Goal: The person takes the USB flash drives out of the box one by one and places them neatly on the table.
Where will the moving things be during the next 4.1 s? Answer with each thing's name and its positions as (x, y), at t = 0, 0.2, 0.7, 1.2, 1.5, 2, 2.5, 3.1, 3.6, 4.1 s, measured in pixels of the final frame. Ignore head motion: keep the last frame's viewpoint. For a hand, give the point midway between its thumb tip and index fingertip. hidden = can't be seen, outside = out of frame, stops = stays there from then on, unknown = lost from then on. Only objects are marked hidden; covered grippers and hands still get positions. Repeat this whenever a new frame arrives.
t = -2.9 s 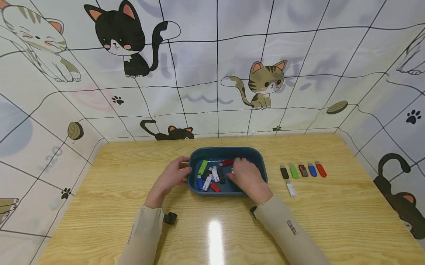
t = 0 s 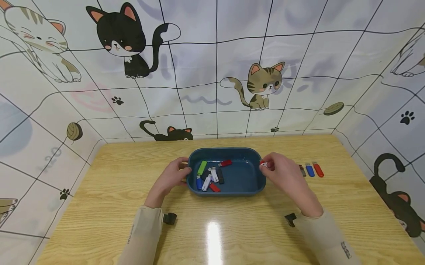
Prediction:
white and red USB flash drive: (264, 164) (271, 165) (284, 166) (294, 171) (298, 176) (299, 185) (299, 188) stops
right hand: (265, 166) (271, 166) (285, 167) (297, 174) (300, 179) (301, 182) (299, 185) (299, 186) (300, 185) (287, 172)

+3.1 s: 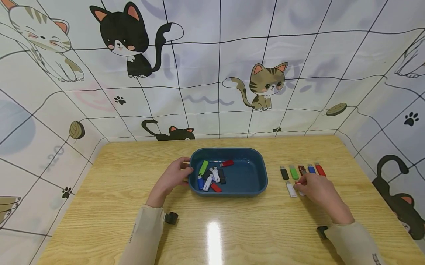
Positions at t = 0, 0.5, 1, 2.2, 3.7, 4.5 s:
right hand: (301, 187) (301, 186) (289, 172) (232, 168) (228, 169) (229, 170)

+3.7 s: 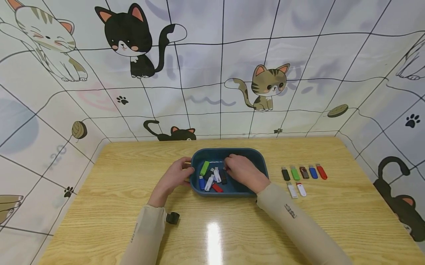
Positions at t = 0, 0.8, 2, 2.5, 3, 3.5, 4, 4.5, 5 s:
dark red USB flash drive: (226, 166) (228, 169) (238, 166) (247, 165) (258, 164) (273, 166) (286, 168) (297, 169) (307, 175)
right hand: (230, 170) (231, 171) (239, 170) (247, 169) (259, 168) (272, 170) (286, 172) (297, 172) (308, 178)

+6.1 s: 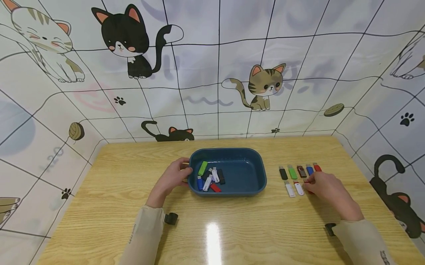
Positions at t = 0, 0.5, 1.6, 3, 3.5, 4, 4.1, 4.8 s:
right hand: (309, 186) (309, 188) (276, 165) (220, 178) (216, 186) (213, 186) (213, 185) (220, 182)

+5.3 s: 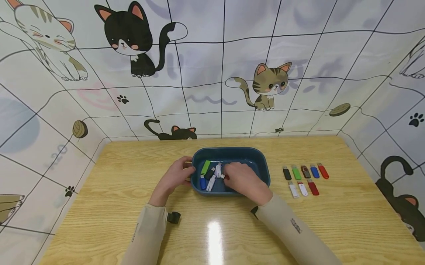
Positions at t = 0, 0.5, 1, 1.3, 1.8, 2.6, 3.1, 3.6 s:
bright red USB flash drive: (226, 177) (233, 173) (243, 170) (250, 169) (263, 166) (283, 165) (301, 166) (316, 170)
right hand: (231, 180) (235, 177) (244, 174) (250, 173) (262, 170) (282, 168) (300, 169) (316, 174)

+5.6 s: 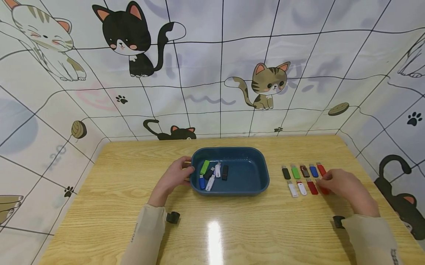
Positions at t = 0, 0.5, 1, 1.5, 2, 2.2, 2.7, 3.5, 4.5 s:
black USB flash drive: (225, 172) (225, 172) (225, 172) (225, 172) (225, 172) (225, 172) (228, 175) (231, 173) (234, 173)
right hand: (326, 183) (327, 176) (306, 166) (266, 164) (242, 172) (238, 173) (231, 176) (233, 177) (235, 173)

